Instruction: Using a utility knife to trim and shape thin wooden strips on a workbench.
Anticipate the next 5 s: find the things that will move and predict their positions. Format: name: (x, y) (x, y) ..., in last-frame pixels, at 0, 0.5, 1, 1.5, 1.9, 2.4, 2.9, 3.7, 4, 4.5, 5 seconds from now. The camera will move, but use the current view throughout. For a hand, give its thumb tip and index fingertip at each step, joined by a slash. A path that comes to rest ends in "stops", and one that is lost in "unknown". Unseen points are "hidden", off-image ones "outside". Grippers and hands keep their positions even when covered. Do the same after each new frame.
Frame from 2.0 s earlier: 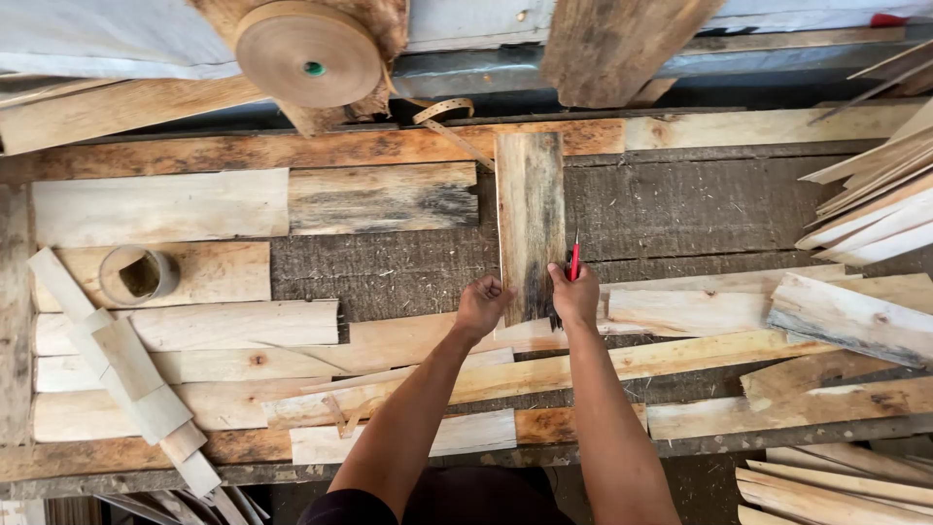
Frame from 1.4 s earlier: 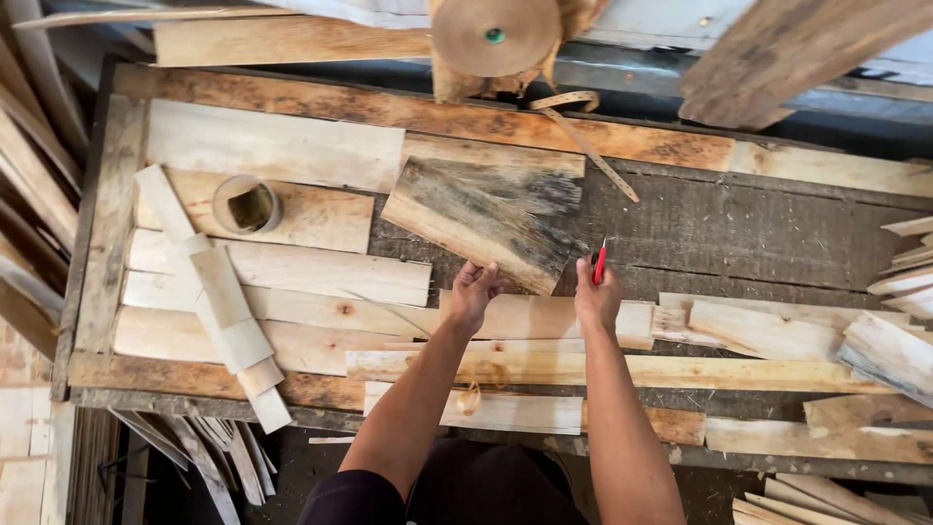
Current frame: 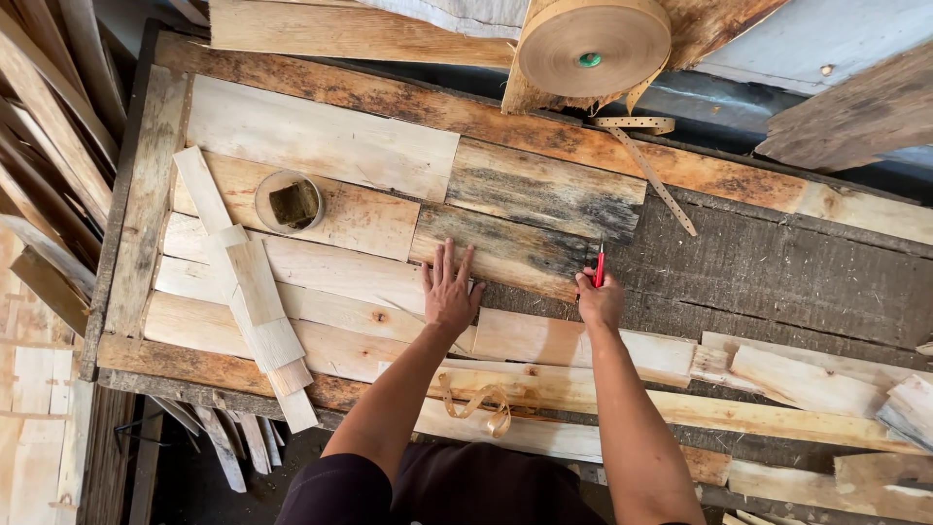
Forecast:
red utility knife: (599, 268) (599, 264) (601, 270) (533, 287) (504, 305) (499, 297) (489, 298) (486, 281) (484, 281) (492, 280) (501, 283)
left hand: (482, 282)/(469, 243) (482, 281)/(469, 242) (437, 256)/(452, 232) (451, 305)/(461, 236) (451, 294)/(459, 241) (445, 285)/(454, 250) (444, 287)/(456, 252) (452, 282)/(464, 257) stops
right hand: (578, 274)/(583, 271) (581, 269)/(586, 263) (589, 267)/(589, 270) (521, 288)/(530, 288) (497, 310)/(507, 303) (494, 304)/(496, 286) (493, 306)/(489, 289) (493, 288)/(482, 276) (496, 285)/(480, 276) (501, 285)/(489, 274) (513, 285)/(498, 277)

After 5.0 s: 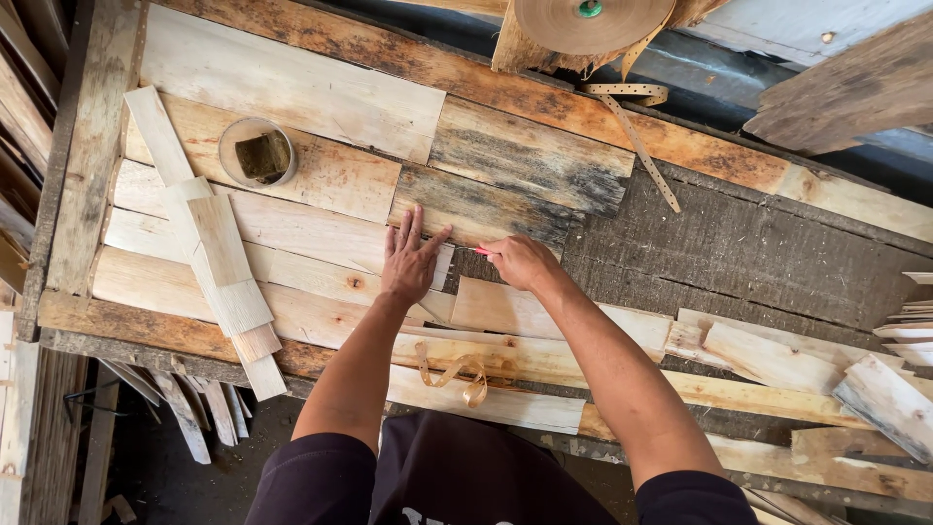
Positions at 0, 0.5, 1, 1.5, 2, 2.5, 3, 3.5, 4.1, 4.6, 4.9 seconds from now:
red utility knife: (483, 251) (498, 254) (511, 255) (521, 257) (540, 262) (545, 263) (557, 265) (577, 271) (510, 270) (516, 263) (518, 260)
left hand: (434, 250)/(450, 226) (430, 251)/(449, 226) (429, 250)/(448, 225) (430, 249)/(450, 223) (431, 249)/(450, 223) (431, 248)/(449, 223) (432, 247)/(449, 222) (432, 247)/(448, 221) (431, 246)/(432, 216) (426, 251)/(434, 214) (430, 252)/(423, 219)
right hand: (495, 253)/(479, 245) (506, 258)/(494, 249) (517, 261)/(506, 251) (530, 262)/(516, 252) (547, 266)/(534, 256) (553, 269)/(540, 260) (564, 271)/(551, 264) (584, 276)/(572, 264) (517, 275)/(518, 267) (529, 273)/(527, 263) (528, 268)/(528, 259)

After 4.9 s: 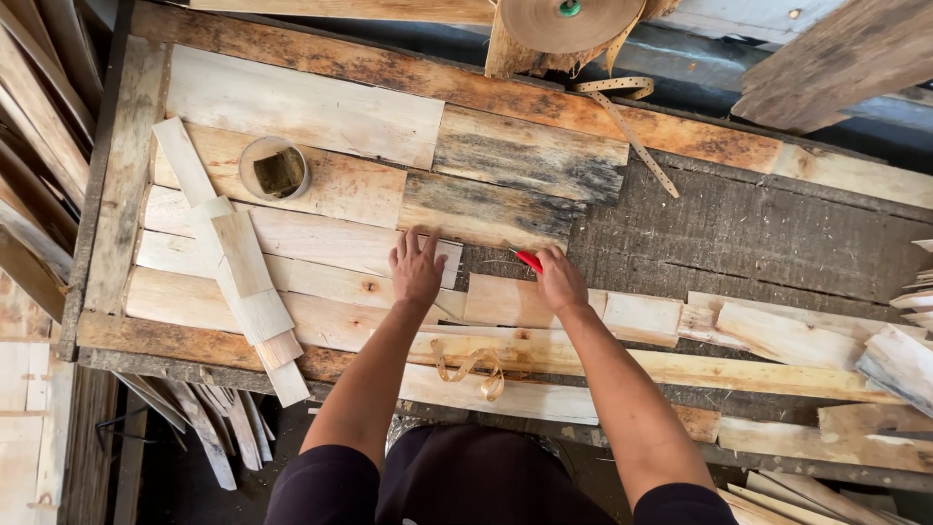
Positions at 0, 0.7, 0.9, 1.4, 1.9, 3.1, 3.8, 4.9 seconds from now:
red utility knife: (529, 261) (529, 305) (521, 333) (505, 413) (545, 394) (594, 312) (658, 312) (539, 288)
thin wood sliver: (500, 262) (505, 284) (500, 321) (505, 440) hidden hidden hidden hidden
left hand: (445, 258)/(437, 226) (420, 299)/(430, 276) (417, 300)/(426, 278) (428, 346)/(429, 328) (453, 335)/(445, 318) (468, 292)/(461, 294) (467, 291)/(461, 285) (449, 302)/(449, 289)
right hand: (540, 268)/(539, 260) (522, 310)/(527, 303) (510, 339)/(515, 330) (498, 425)/(501, 413) (537, 398)/(540, 395) (598, 328)/(606, 307) (657, 327)/(674, 308) (530, 318)/(547, 280)

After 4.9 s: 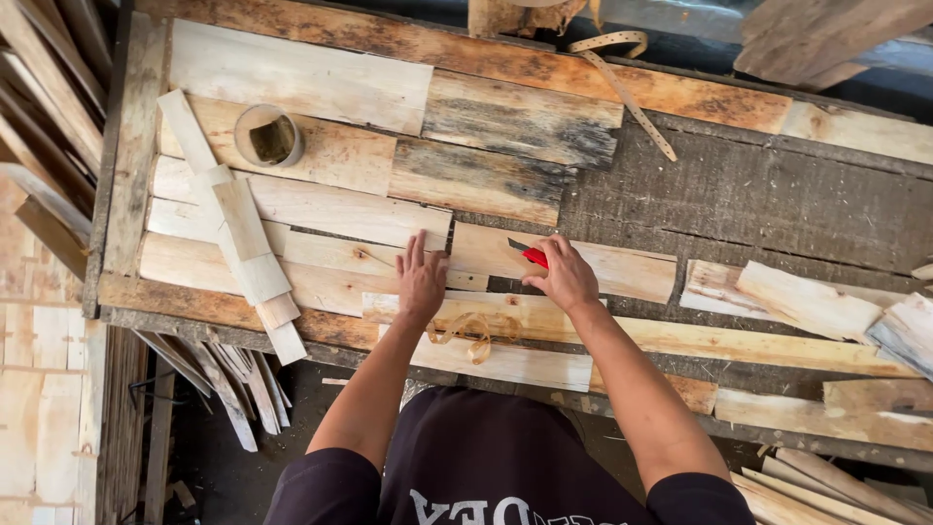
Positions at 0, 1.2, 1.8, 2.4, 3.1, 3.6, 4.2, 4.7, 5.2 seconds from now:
red utility knife: (531, 254) (515, 247) (545, 256) (547, 258) (550, 258) (524, 311) (525, 304) (582, 290) (589, 310)
long narrow yellowish wood strip: (627, 335) (627, 335) (627, 335) (627, 335) (627, 335) (627, 335) (636, 340) (686, 333) (695, 332)
whitish veneer strip with a knot: (493, 298) (493, 298) (493, 298) (493, 298) (493, 298) (493, 298) (506, 305) (564, 290) (569, 279)
left hand: (444, 267)/(444, 255) (448, 254)/(446, 229) (455, 236)/(447, 237) (458, 239)/(449, 238) (456, 244)/(446, 237) (459, 290)/(449, 284) (463, 329)/(463, 334) (483, 330)/(468, 346) (506, 316)/(499, 289)
right hand: (521, 283)/(539, 246) (528, 278)/(516, 232) (541, 285)/(553, 242) (547, 282)/(556, 245) (549, 280)/(557, 245) (519, 333)/(525, 295) (542, 314)/(536, 305) (600, 301)/(598, 296) (594, 329)/(599, 292)

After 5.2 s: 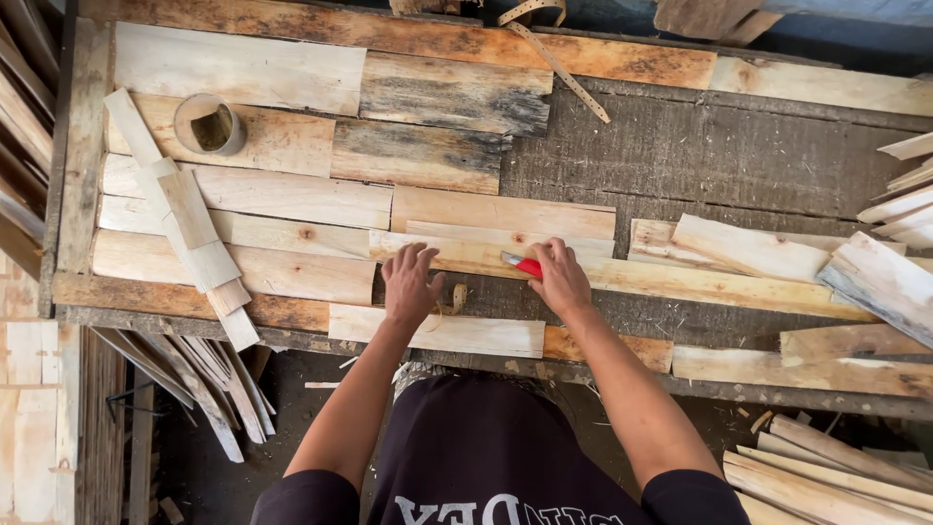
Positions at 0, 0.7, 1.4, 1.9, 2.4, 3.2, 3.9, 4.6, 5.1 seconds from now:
red utility knife: (525, 265) (529, 248) (495, 218) (550, 202) (514, 223) (486, 218) (483, 222) (481, 237) (488, 226)
long narrow yellowish wood strip: (627, 279) (576, 262) (478, 228) (536, 207) (530, 206) (511, 203) stops
whitish veneer strip with a knot: (504, 238) (491, 267) (481, 264) (486, 253) stops
left hand: (443, 276)/(434, 249) (401, 223)/(403, 227) (426, 218)/(419, 218) (455, 211)/(455, 187) (466, 241)/(481, 210) (457, 243)/(473, 214) (461, 246)/(473, 214) (461, 253)/(472, 212) (455, 247)/(472, 214)
right hand: (531, 286)/(532, 246) (539, 259)/(532, 236) (502, 232)/(501, 225) (546, 213)/(552, 209) (511, 237)/(515, 221) (483, 250)/(496, 208) (477, 254)/(494, 210) (475, 266)/(495, 224) (485, 255)/(504, 217)

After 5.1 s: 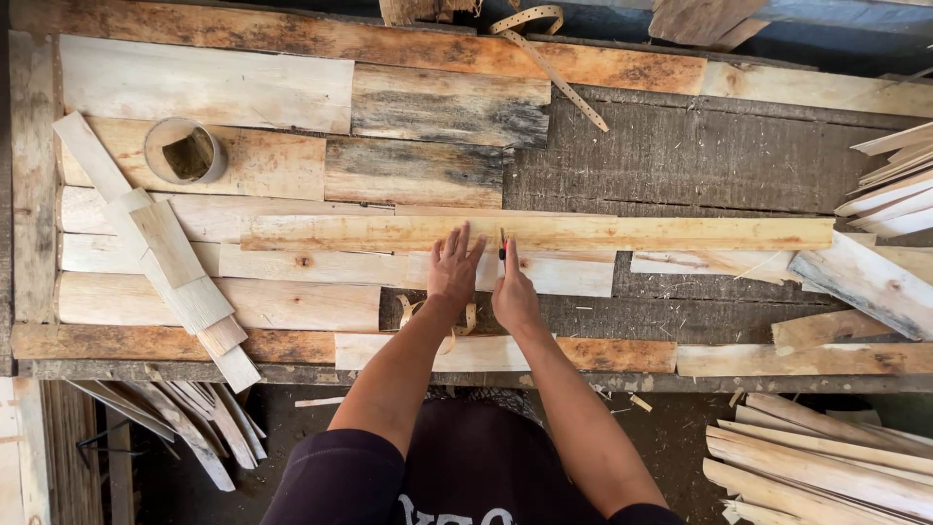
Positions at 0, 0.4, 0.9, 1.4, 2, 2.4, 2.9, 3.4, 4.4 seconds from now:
left hand: (466, 270)/(481, 234) (467, 267)/(481, 234) (466, 267)/(481, 232) (476, 273)/(480, 232) (476, 260)/(479, 235) (482, 255)/(478, 241) stops
right hand: (502, 278)/(518, 237) (495, 263)/(511, 221) (493, 262)/(509, 220) (491, 285)/(507, 244) (499, 268)/(511, 225) (494, 266)/(509, 225) (492, 265)/(507, 225) (490, 281)/(504, 239) (492, 269)/(508, 228)

